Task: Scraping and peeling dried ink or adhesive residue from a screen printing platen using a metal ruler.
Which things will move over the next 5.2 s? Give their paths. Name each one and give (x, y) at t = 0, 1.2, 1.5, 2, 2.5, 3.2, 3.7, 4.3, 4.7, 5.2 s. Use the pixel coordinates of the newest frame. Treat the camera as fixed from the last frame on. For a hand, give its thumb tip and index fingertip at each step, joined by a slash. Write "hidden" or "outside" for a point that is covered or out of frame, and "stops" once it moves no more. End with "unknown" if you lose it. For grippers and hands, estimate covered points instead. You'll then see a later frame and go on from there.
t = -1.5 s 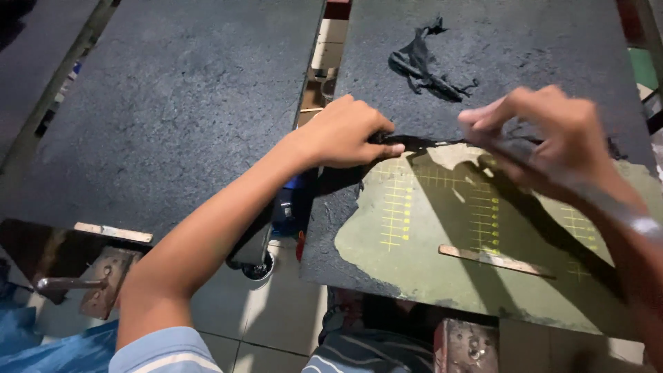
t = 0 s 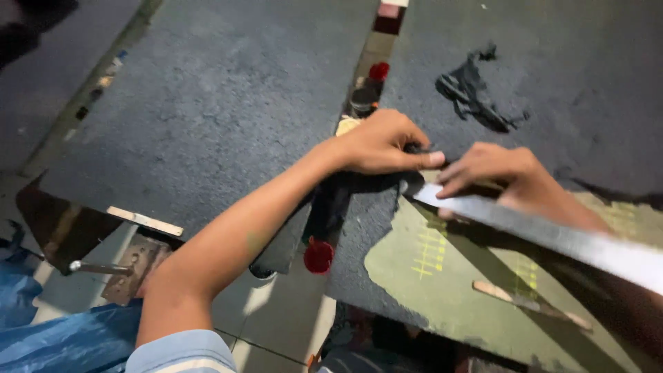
long steel ruler: (544, 234) (565, 197) (568, 196) (567, 189) (565, 184) (563, 205) (584, 232) (575, 268) (585, 274) (554, 297)
left hand: (443, 160)/(395, 148) (433, 163)/(389, 160) (437, 158)/(389, 160) (442, 158)/(394, 159) (444, 157)/(399, 160) (445, 156)/(400, 158) stops
right hand: (450, 222)/(439, 191) (462, 203)/(457, 190) (464, 202)/(456, 189) (465, 190)/(458, 175) (468, 183)/(464, 173) (460, 201)/(454, 177) (475, 201)/(480, 176) (452, 230)/(458, 191) (510, 193)/(486, 186) (472, 197)/(461, 188)

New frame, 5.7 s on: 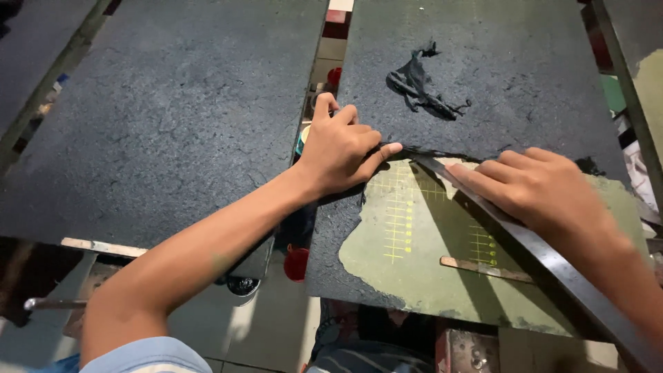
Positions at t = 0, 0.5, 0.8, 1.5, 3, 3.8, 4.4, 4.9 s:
long steel ruler: (539, 249) (506, 260) (551, 244) (553, 263) (528, 273) (456, 271) (456, 267) (432, 265)
rolled edge of black residue film: (390, 147) (389, 148) (390, 147) (391, 147) (435, 151) (441, 146) stops
left hand: (399, 146)/(359, 154) (399, 147)/(359, 154) (400, 148)/(357, 154) (401, 148)/(357, 154) (435, 164)/(424, 149) (444, 156)/(432, 138) (445, 149)/(428, 143) (448, 147)/(429, 142)
right hand: (489, 190)/(448, 165) (448, 189)/(426, 175) (497, 187)/(460, 166) (469, 184)/(454, 172) (476, 185)/(475, 180) (446, 185)/(444, 179) (448, 189)/(444, 182) (440, 182)/(441, 174)

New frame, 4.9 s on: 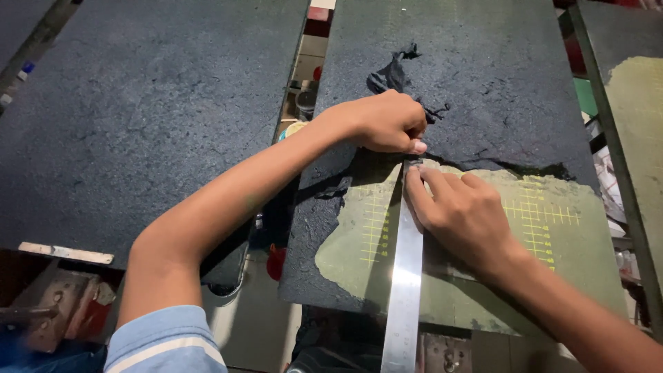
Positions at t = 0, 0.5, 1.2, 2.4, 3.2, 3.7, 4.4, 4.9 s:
long steel ruler: (407, 269) (427, 269) (520, 252) (500, 271) (593, 246) (593, 234) (607, 219) (522, 284)
rolled edge of black residue film: (420, 149) (419, 149) (415, 153) (420, 150) (433, 158) (434, 159) (436, 156) (427, 152)
left hand: (425, 150)/(406, 145) (425, 149)/(405, 144) (424, 148)/(407, 144) (423, 145)/(400, 143) (429, 169)/(417, 149) (426, 153)/(426, 138) (431, 146)/(422, 141) (430, 144)/(426, 145)
right hand: (416, 186)/(417, 178) (422, 179)/(427, 182) (432, 186)/(416, 169) (451, 179)/(456, 185) (506, 147)/(517, 148) (504, 156)/(508, 151) (486, 181)/(488, 175) (438, 191)/(437, 192)

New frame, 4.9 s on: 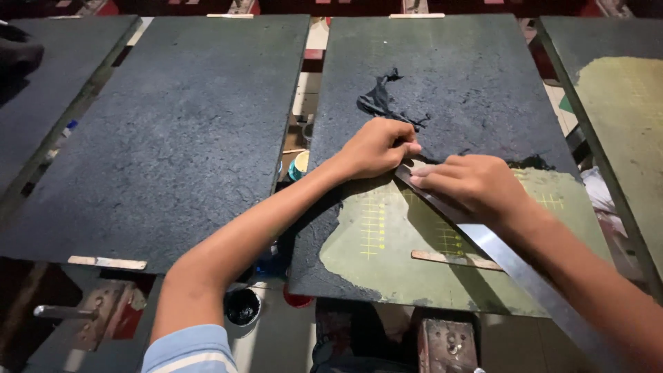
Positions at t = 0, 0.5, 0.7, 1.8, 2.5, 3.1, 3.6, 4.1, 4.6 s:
long steel ruler: (510, 261) (522, 264) (511, 270) (528, 265) (535, 257) (548, 238) (548, 230) (569, 241) (530, 253)
rolled edge of black residue film: (414, 155) (414, 154) (413, 156) (414, 157) (415, 154) (414, 150) (414, 150) (407, 157) (400, 155)
left hand: (416, 148)/(413, 149) (418, 147)/(412, 152) (417, 148)/(412, 151) (417, 147)/(407, 146) (419, 147)/(409, 145) (418, 140)/(413, 146) (415, 162)/(417, 150) (416, 173)/(380, 152) (403, 157)/(384, 159)
right hand: (425, 185)/(425, 187) (426, 182)/(425, 183) (428, 180)/(433, 185) (437, 174)/(442, 183) (430, 183)/(432, 182) (447, 176)/(444, 168) (451, 183)/(435, 169) (464, 148)/(460, 145) (429, 179)/(427, 184)

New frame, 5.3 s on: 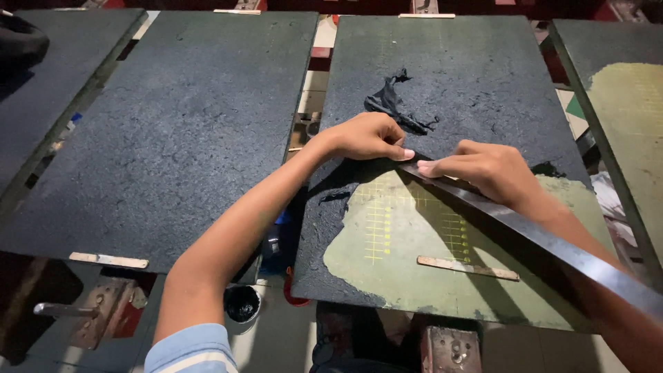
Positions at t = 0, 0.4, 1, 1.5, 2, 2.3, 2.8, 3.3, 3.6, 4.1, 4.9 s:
long steel ruler: (539, 236) (524, 245) (511, 250) (516, 241) (520, 220) (507, 230) (513, 221) (517, 234) (520, 230) (521, 170) (517, 257)
rolled edge of black residue film: (404, 157) (400, 158) (395, 158) (394, 158) (393, 156) (393, 157) (390, 156) (388, 158) (389, 155) (385, 157) (379, 155)
left hand: (407, 155)/(385, 158) (408, 155)/(386, 158) (405, 153)/(384, 157) (404, 152)/(383, 156) (405, 151)/(384, 156) (405, 150)/(384, 154) (407, 149)/(381, 151) (409, 153)/(384, 154) (409, 151)/(384, 153) (418, 125)/(383, 147) (378, 156)/(356, 163)
right hand: (441, 176)/(439, 176) (417, 185)/(418, 182) (410, 186)/(406, 182) (413, 189)/(410, 183) (429, 190)/(425, 173) (406, 196)/(401, 178) (420, 193)/(410, 170) (409, 198)/(405, 182) (414, 190)/(411, 175) (463, 154)/(459, 139) (406, 204)/(398, 192)

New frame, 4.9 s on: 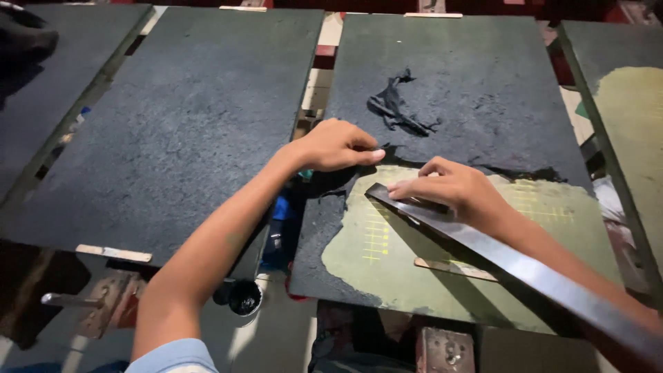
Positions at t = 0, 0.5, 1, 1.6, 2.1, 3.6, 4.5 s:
long steel ruler: (513, 262) (473, 259) (490, 236) (491, 239) (483, 244) (500, 256) (490, 263)
right hand: (405, 206)/(396, 194) (384, 204)/(376, 189) (398, 191)/(387, 185) (412, 179)/(401, 181) (401, 181)/(388, 181) (426, 184)/(413, 178) (413, 193)/(399, 191)

